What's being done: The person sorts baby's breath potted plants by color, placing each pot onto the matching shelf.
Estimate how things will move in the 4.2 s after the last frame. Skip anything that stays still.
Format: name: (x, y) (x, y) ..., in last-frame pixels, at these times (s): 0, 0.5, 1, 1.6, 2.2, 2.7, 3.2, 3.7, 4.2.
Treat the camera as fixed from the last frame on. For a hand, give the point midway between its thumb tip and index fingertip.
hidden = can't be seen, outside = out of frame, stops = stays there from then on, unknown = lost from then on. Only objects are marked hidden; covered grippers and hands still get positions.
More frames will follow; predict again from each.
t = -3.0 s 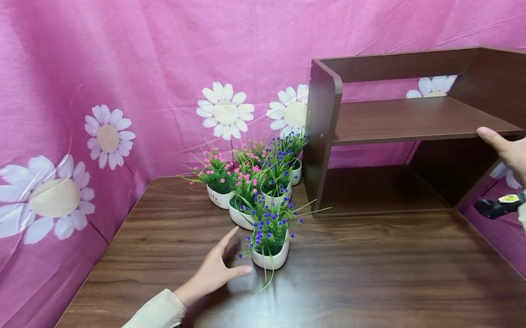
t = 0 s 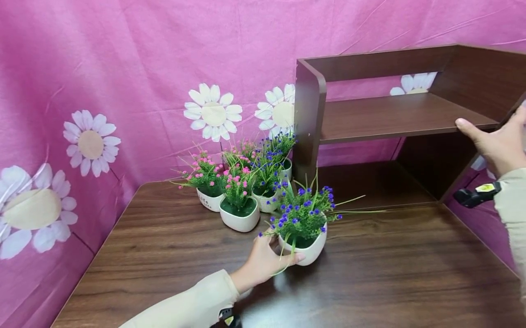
white pot with purple flowers: (303, 231) (349, 203) (379, 126) (376, 94) (376, 93) (374, 91) (372, 88) (384, 90) (386, 89)
left hand: (305, 241) (346, 210) (372, 138) (377, 101) (376, 98) (368, 99) (369, 103) (375, 105) (376, 104)

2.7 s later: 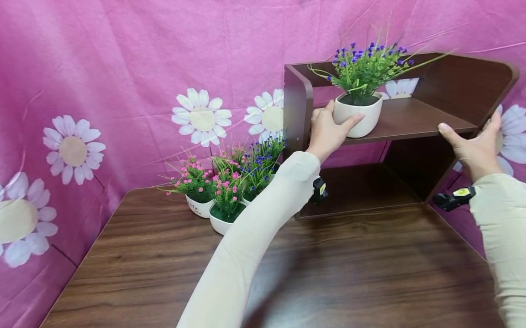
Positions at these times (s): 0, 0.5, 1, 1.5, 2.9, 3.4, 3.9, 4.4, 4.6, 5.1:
white pot with purple flowers: (360, 96) (358, 93) (370, 94) (372, 93) (398, 90) stops
left hand: (354, 103) (355, 107) (361, 109) (362, 107) (390, 128) (380, 142) (340, 180) (281, 213) (260, 221) (220, 221)

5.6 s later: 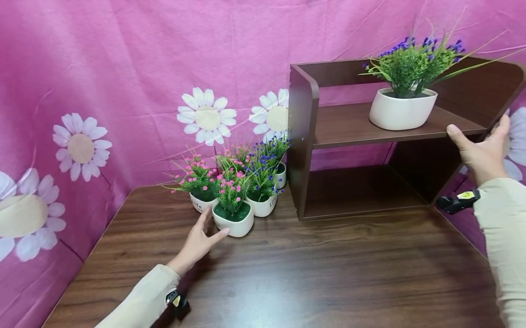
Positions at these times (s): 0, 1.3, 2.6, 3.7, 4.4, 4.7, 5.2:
white pot with pink flowers: (233, 210) (238, 214) (239, 216) (281, 232) (318, 247) (331, 237) (358, 215)
left hand: (222, 219) (228, 220) (231, 224) (277, 241) (309, 252) (324, 243) (348, 219)

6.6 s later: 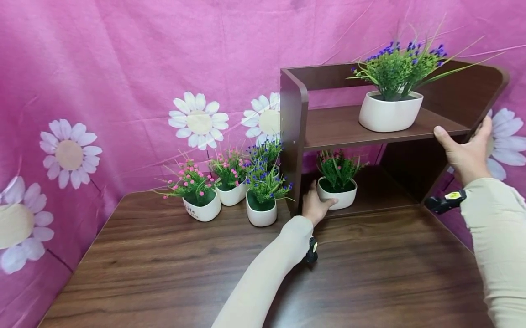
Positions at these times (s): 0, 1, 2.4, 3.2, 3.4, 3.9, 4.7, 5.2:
white pot with pink flowers: (338, 183) (333, 182) (354, 178) (351, 177) (357, 179) stops
left hand: (333, 190) (335, 199) (353, 205) (353, 203) (352, 207) (341, 219) (287, 231) (262, 212)

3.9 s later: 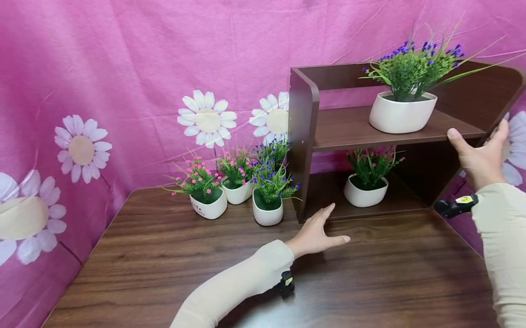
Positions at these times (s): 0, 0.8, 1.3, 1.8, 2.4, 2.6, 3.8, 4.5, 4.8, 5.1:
white pot with purple flowers: (268, 199) (268, 199) (268, 198) (268, 197) (268, 197) (268, 199) (289, 230) (352, 220) (369, 199) (377, 152)
left hand: (348, 221) (293, 232) (268, 211) (271, 206) (272, 204) (271, 205) (293, 234) (354, 226) (371, 203) (377, 157)

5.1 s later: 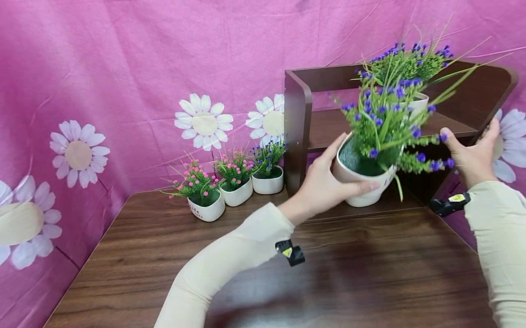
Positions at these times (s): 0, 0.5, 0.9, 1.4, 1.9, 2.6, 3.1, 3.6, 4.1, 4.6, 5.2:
white pot with purple flowers: (370, 152) (358, 223) (345, 207) (343, 205) (347, 210) (364, 230) (350, 242) (351, 243) (353, 244) (347, 238) (352, 233)
left hand: (369, 157) (375, 157) (361, 202) (346, 191) (342, 198) (353, 211) (344, 231) (339, 238) (354, 247) (344, 243) (348, 237)

